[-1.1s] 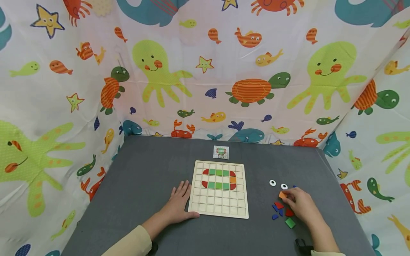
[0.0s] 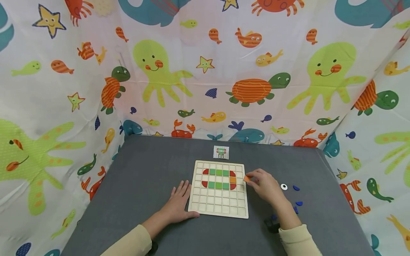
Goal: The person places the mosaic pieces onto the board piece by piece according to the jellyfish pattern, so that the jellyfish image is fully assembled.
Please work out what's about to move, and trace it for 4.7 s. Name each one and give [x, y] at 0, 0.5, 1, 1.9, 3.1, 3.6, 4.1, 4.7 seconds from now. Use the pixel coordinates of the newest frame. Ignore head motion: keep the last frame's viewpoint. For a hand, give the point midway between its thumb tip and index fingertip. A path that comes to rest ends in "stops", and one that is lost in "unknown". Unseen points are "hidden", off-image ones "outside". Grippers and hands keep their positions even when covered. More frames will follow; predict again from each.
orange square tile: [247, 178] [234, 177] [224, 176] [207, 178] stops
right hand: [248, 179] [234, 177] [225, 177] [208, 176] [213, 173] [231, 172] [252, 173] [277, 178]

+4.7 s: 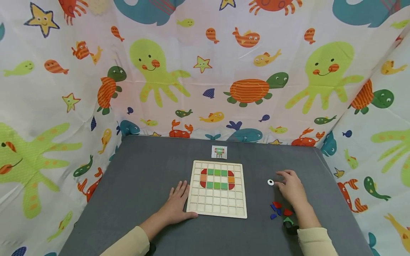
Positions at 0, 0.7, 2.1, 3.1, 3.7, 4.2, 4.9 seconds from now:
round white eye piece: [282, 186] [282, 186] [254, 173] [230, 177] [225, 179] stops
right hand: [276, 178] [281, 185] [253, 174] [229, 177] [224, 179] [224, 178] [235, 175]

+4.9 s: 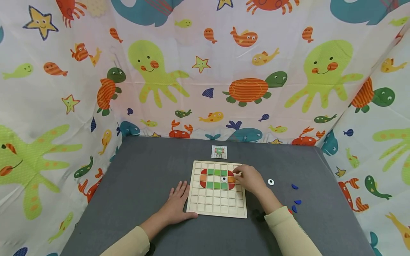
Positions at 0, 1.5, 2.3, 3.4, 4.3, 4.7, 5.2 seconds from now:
round white eye piece: [270, 182] [271, 182] [262, 178] [234, 173] [213, 178] stops
right hand: [234, 175] [271, 181] [262, 178] [234, 174] [213, 179] [210, 178] [210, 177]

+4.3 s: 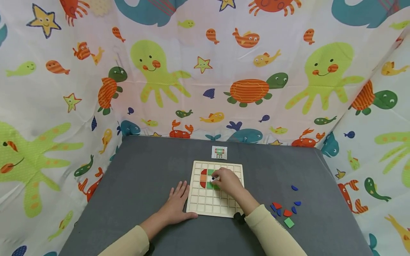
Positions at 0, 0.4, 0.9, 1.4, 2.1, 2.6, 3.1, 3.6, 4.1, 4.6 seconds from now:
green square tile: [289, 223] [289, 223] [289, 223] [289, 223] [289, 223] [289, 223] [289, 222] [289, 222] [289, 221] [283, 207]
right hand: [213, 179] [211, 179] [210, 178] [212, 177] [231, 182] [253, 192] [273, 207] [287, 224] [289, 222] [283, 208]

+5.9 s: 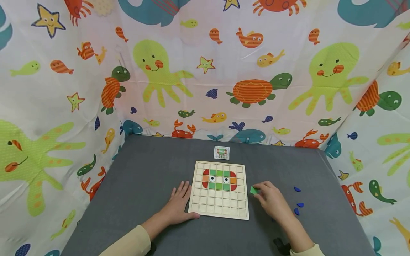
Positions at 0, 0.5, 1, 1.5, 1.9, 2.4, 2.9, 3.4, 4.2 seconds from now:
green square tile: [254, 191] [247, 189] [239, 189] [225, 189] [219, 193] stops
right hand: [255, 190] [247, 189] [239, 189] [226, 189] [220, 193] [220, 193] [222, 192] [239, 192] [273, 200]

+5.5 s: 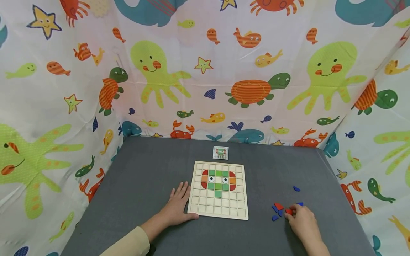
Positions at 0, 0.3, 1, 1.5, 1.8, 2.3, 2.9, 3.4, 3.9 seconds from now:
red quarter-circle tile: [288, 211] [289, 211] [288, 206] [273, 193] [263, 189] [247, 189] [231, 191] [227, 194] [225, 193]
right hand: [288, 210] [289, 210] [287, 206] [271, 194] [262, 189] [246, 189] [231, 191] [225, 195] [224, 194]

